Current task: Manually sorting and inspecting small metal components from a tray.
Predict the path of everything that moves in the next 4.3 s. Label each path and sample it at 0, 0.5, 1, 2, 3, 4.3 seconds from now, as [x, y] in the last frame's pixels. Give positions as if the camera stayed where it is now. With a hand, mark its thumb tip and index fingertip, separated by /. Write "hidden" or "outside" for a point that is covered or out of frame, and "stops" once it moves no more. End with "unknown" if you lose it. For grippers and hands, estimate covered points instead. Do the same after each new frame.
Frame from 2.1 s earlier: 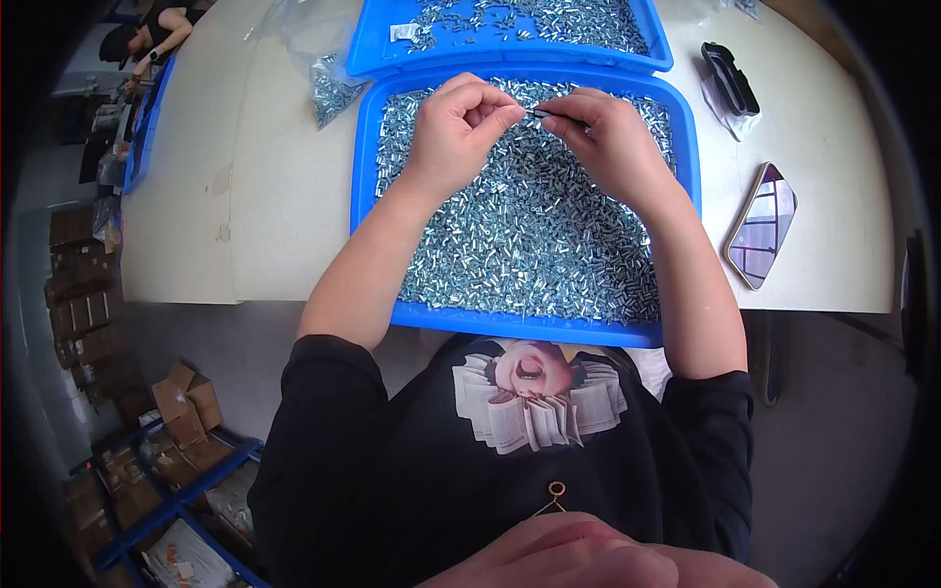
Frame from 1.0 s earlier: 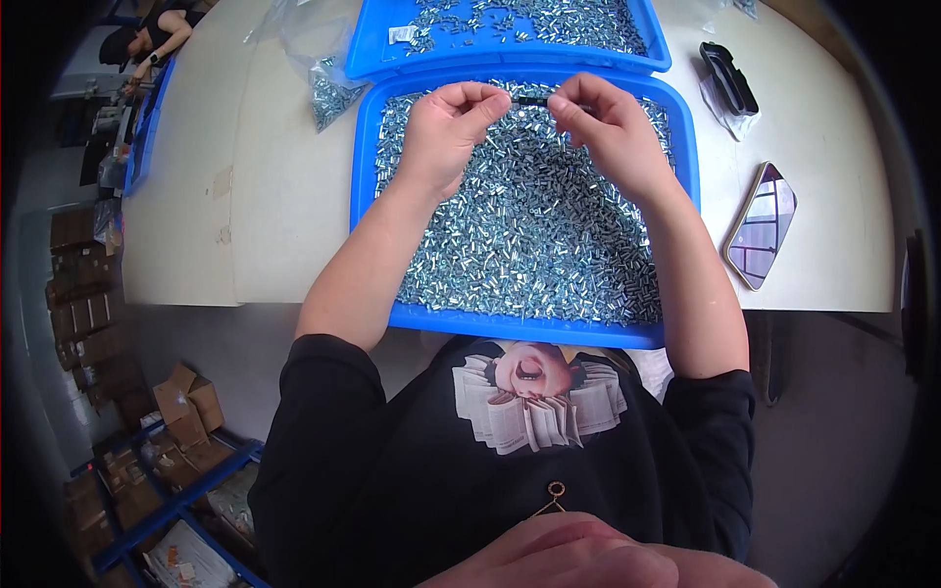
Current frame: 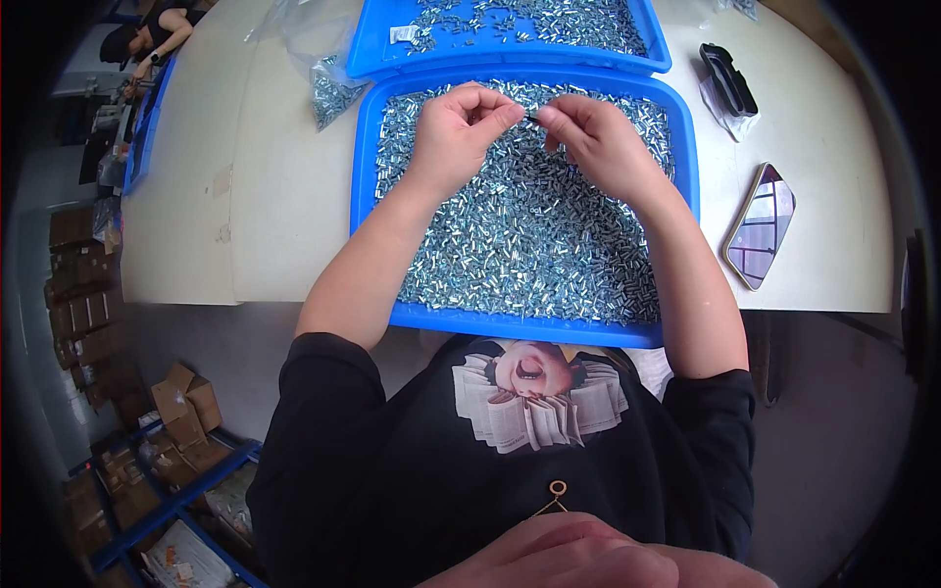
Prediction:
black pen-shaped gauge tool: [538, 115] [539, 117] [541, 122] [558, 121] [562, 123] [546, 133]
left hand: [518, 113]/[516, 111] [518, 115]/[515, 113] [522, 119]/[520, 116] [522, 130]/[518, 113] [521, 119]/[512, 124] [411, 67]/[512, 58]
right hand: [534, 127]/[546, 128] [541, 125]/[548, 129] [539, 131]/[548, 130] [545, 130]/[549, 121] [546, 133]/[549, 120] [523, 149]/[529, 131]

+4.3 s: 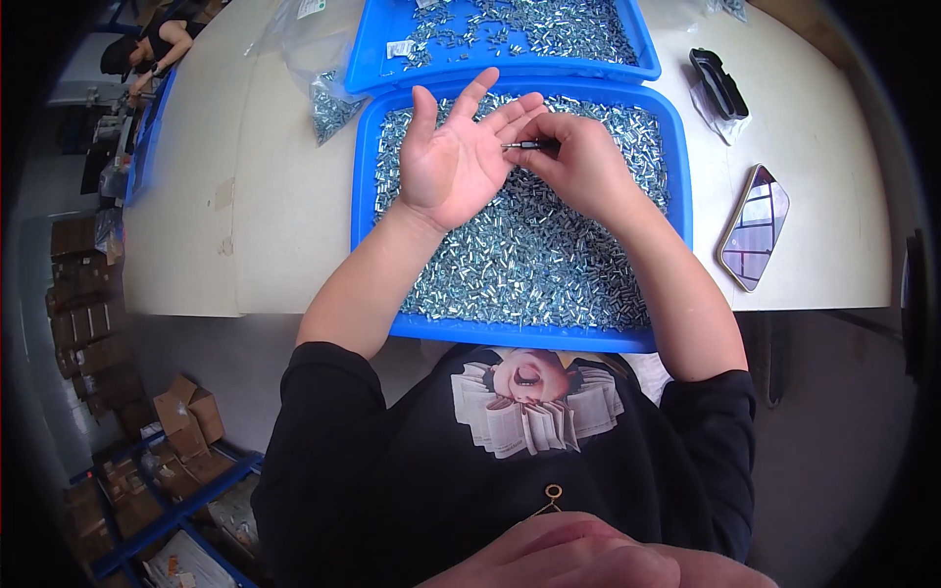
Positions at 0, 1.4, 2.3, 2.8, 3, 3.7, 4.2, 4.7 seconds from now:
black pen-shaped gauge tool: [540, 144] [553, 122] [550, 129] [547, 134] [532, 129] [546, 135] stops
left hand: [406, 84]/[505, 71] [506, 121]/[509, 113] [506, 132]/[504, 119] [509, 125]/[506, 120] [511, 126]/[508, 120] [512, 128]/[507, 125] [513, 131]/[507, 127] [506, 123]/[500, 140]
right hand: [517, 161]/[523, 143] [535, 128]/[537, 115] [530, 133]/[535, 125] [530, 129]/[542, 127] [529, 139]/[540, 134] stops

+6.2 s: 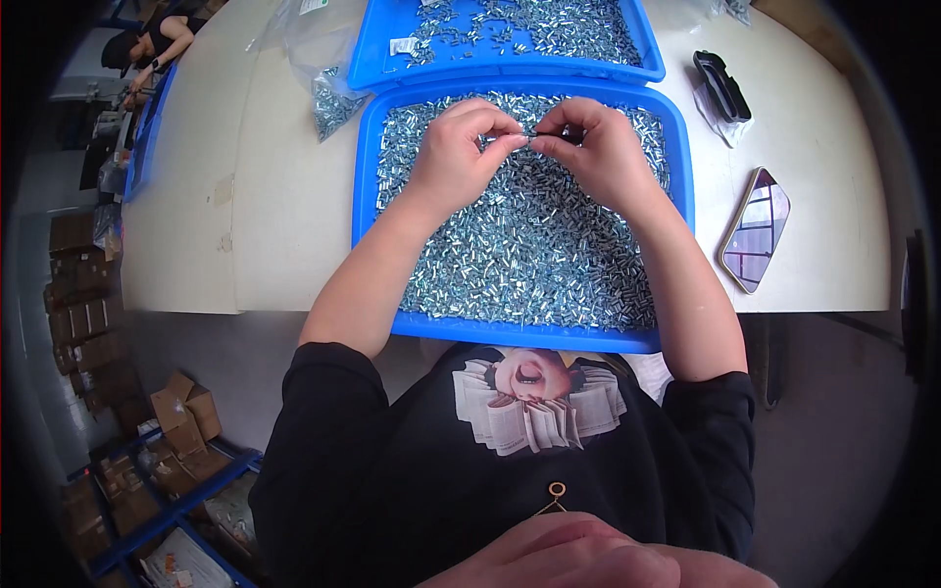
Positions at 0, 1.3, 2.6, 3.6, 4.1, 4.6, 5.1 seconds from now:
black pen-shaped gauge tool: [559, 135] [545, 110] [545, 90] [557, 86] [555, 90] [559, 90] [528, 91]
left hand: [519, 139]/[514, 132] [509, 128]/[504, 119] [195, 558]/outside [155, 522]/[190, 544] [131, 515]/[159, 563] [179, 587]/[215, 587] [193, 136]/[204, 30]
right hand: [539, 136]/[542, 129] [555, 99]/[562, 112] [559, 85]/[561, 92] [571, 82]/[573, 91] [567, 85]/[571, 93] [572, 85]/[575, 93] [550, 96]/[558, 96]

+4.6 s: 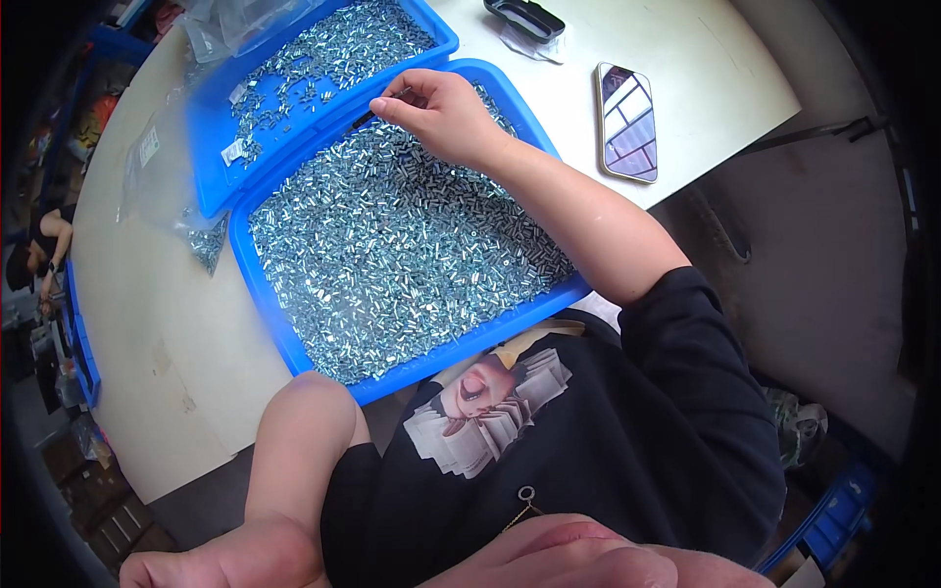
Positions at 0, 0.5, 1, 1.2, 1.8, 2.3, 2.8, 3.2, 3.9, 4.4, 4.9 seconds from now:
black pen-shaped gauge tool: [366, 118] [336, 139] [350, 168] [344, 168] [343, 173] [349, 175] [357, 155] [336, 117] [339, 129] [337, 134] [353, 132]
left hand: outside [91, 365]/[54, 286] [414, 64]/[415, 40] [407, 67]/[409, 48] outside/[376, 5] [341, 19]/[351, 23] [292, 125]/[312, 116] [315, 155]/[325, 142] [300, 152]/[324, 151] [303, 152]/[319, 148] [308, 149]/[317, 143]
right hand: [373, 106]/[383, 111] [355, 131]/[365, 125] [348, 183]/[358, 168] [347, 182]/[357, 165] [348, 177]/[359, 162] [351, 177]/[364, 163] [362, 145]/[368, 140] [343, 100]/[343, 98] [352, 122]/[346, 111] [348, 128]/[349, 120] [359, 121]/[369, 146]

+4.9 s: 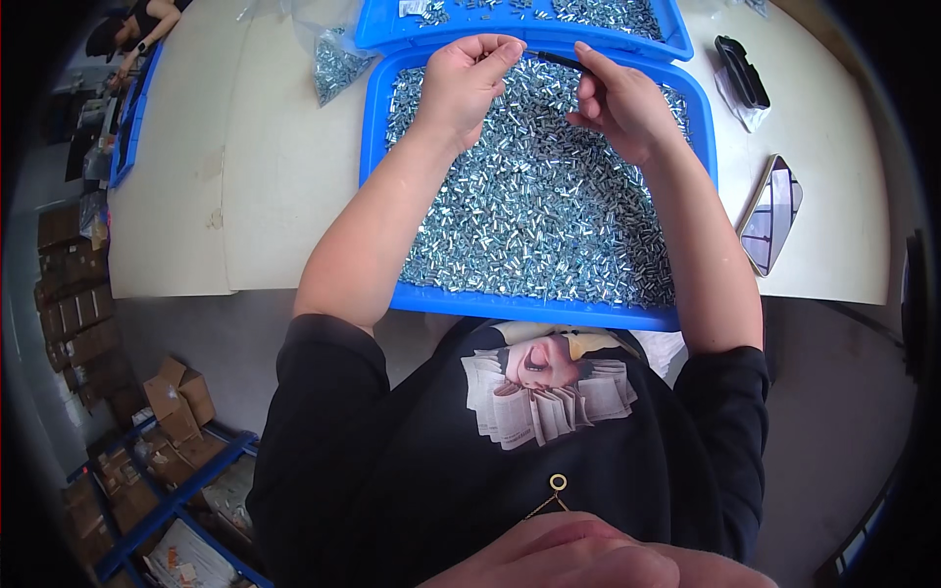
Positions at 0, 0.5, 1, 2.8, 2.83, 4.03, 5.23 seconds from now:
left hand: [515, 45]/[522, 46] [522, 51]/[530, 67] [526, 61]/[530, 78] [537, 67]/[540, 75] [537, 69]/[540, 77] [526, 90]/[519, 79] [544, 86]/[535, 76]
right hand: [574, 55]/[567, 81] [559, 72]/[561, 64] [561, 77]/[563, 65] [589, 46]/[587, 44] [590, 48]/[589, 46] [561, 66]/[573, 79] [590, 56]/[584, 76]

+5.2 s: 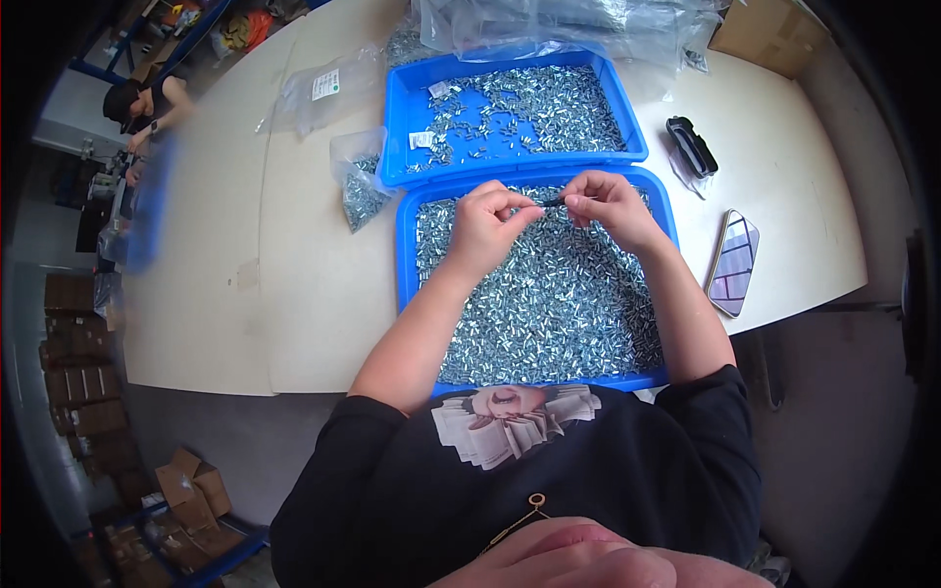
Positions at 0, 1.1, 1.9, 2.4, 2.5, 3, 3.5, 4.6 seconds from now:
left hand: [539, 216]/[532, 207] [521, 195]/[528, 215] [525, 205]/[522, 214] [521, 204]/[526, 226] [520, 204]/[529, 229] [527, 200]/[530, 217] [527, 206]/[524, 214] [507, 192]/[521, 198]
right hand: [571, 186]/[569, 202] [553, 204]/[557, 202] [552, 206]/[555, 203] [556, 212]/[558, 200] stops

